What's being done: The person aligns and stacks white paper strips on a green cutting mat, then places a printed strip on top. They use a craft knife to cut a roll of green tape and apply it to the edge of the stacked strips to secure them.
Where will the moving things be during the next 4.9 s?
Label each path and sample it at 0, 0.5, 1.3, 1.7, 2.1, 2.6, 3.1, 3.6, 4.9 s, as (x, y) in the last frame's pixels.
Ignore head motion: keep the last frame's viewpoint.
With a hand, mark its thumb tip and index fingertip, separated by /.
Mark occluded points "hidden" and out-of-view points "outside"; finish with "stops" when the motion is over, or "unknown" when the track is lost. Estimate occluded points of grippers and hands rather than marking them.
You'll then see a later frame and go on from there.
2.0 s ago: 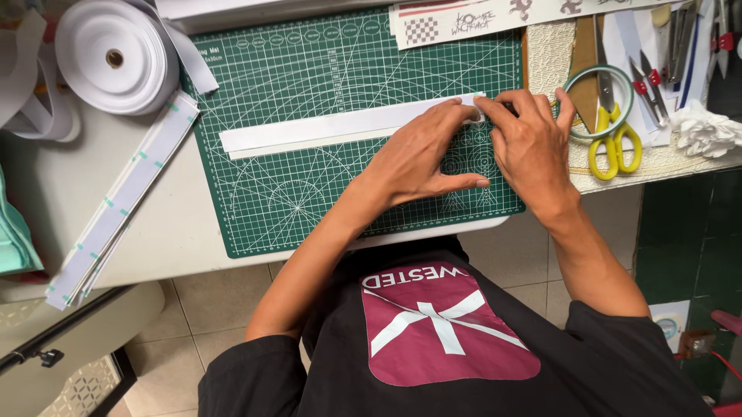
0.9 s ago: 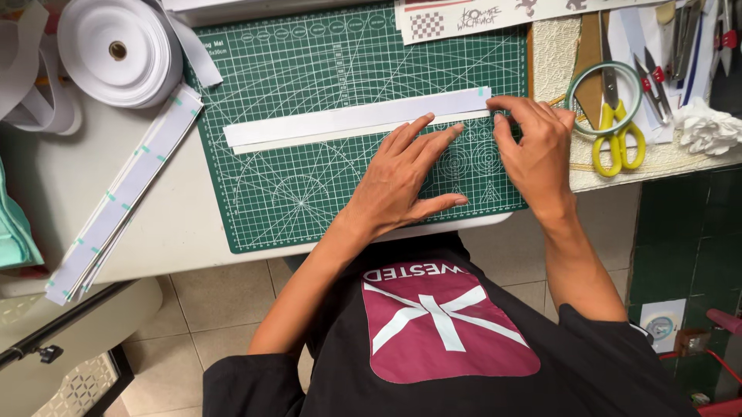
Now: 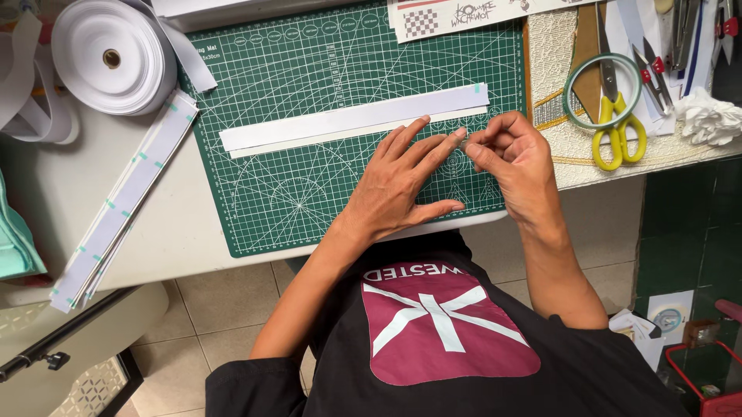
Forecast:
small piece of green tape: (464, 144) (490, 154) (485, 119) (481, 115) (480, 114) (478, 112) (480, 108) (479, 108) hidden
left hand: (466, 213)/(460, 133) (467, 194)/(485, 127) (469, 183)/(462, 96) (474, 179)/(463, 97) (475, 184)/(461, 98) (471, 183)/(460, 101) (472, 183)/(461, 101) (471, 184)/(461, 102) (475, 182)/(467, 100)
right hand: (471, 148)/(485, 133) (494, 154)/(518, 140) (504, 141)/(511, 127) (502, 135)/(508, 123) (500, 134)/(505, 122) (498, 133)/(503, 121) (501, 132)/(506, 119) (500, 132)/(505, 121) (506, 139)/(508, 117)

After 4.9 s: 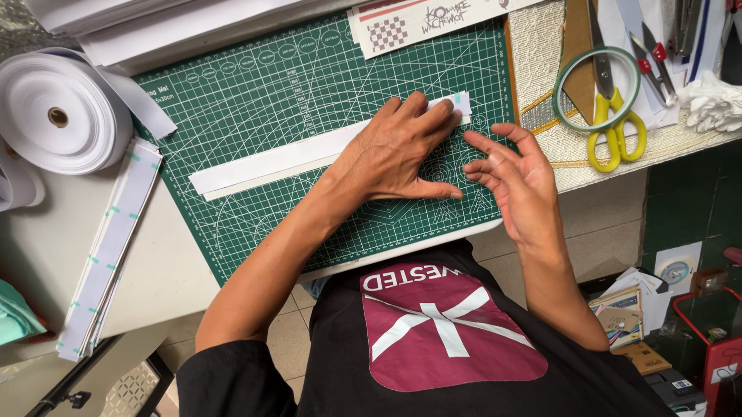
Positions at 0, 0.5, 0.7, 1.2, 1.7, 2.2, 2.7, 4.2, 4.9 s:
left hand: (463, 205)/(450, 113) (460, 205)/(450, 115) (458, 202)/(448, 112) (456, 205)/(448, 115) (457, 202)/(449, 111) (456, 200)/(449, 109) (455, 198)/(449, 107) (407, 250)/(385, 168) (402, 253)/(364, 175)
right hand: (493, 154)/(495, 127) (481, 147)/(469, 120) (480, 151)/(466, 120) (478, 153)/(464, 122) (477, 149)/(462, 118) (480, 147)/(464, 116) (480, 145)/(465, 113) (487, 133)/(477, 110) (383, 192)/(394, 171)

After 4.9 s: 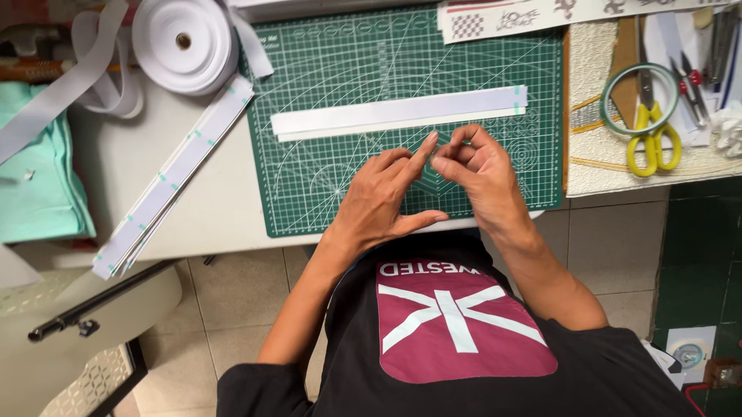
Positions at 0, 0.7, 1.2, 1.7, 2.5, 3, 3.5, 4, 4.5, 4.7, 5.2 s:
left hand: (449, 217)/(432, 132) (348, 155)/(314, 130) (339, 151)/(285, 122) (340, 154)/(294, 130) (339, 157)/(299, 131) (355, 164)/(314, 127) (353, 162)/(314, 127) (349, 159)/(310, 127) stops
right hand: (437, 163)/(450, 146) (446, 131)/(447, 109) (315, 106)/(293, 76) (317, 123)/(304, 95) (321, 126)/(306, 98) (319, 125)/(302, 97) (316, 125)/(301, 96) (303, 95)/(292, 70) (288, 113)/(290, 97) stops

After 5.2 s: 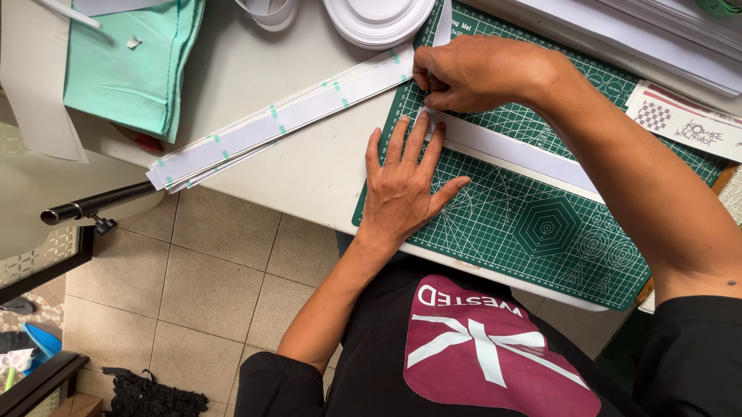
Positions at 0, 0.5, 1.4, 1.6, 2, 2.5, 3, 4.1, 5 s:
left hand: (472, 182)/(440, 131) (471, 184)/(439, 132) (471, 183)/(440, 134) (472, 183)/(442, 132) (467, 179)/(438, 132) (465, 181)/(438, 136) (465, 181)/(438, 134) (465, 180)/(438, 132) (442, 171)/(412, 126)
right hand: (428, 104)/(434, 85) (432, 113)/(432, 84) (432, 114)/(434, 80) (445, 112)/(445, 83) (461, 135)/(436, 115) (457, 138)/(433, 118) (458, 134)/(433, 118) (497, 159)/(485, 126) (478, 202)/(497, 169)

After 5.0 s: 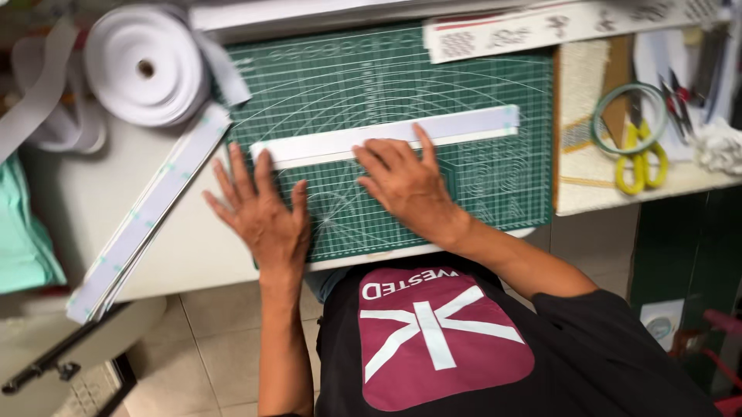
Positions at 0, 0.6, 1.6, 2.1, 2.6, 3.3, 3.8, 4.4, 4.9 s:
green tape roll: (630, 118) (630, 118) (616, 126) (524, 153) (427, 168) (421, 148) (436, 154) (458, 160) (444, 158)
left hand: (304, 178)/(264, 151) (308, 180)/(277, 152) (482, 174)/(489, 153) (463, 169)/(483, 165) (396, 170)/(407, 149) (383, 143)/(403, 137) (404, 170)/(416, 153) (405, 183)/(454, 167) (387, 160)/(442, 120)
right hand: (360, 185)/(355, 149) (585, 164)/(595, 141) (652, 124)/(663, 118) (534, 137)/(534, 126) (471, 167)/(478, 131) (473, 177)/(458, 163) (470, 172)/(472, 159) (480, 143)/(466, 134) (464, 150)/(453, 125)

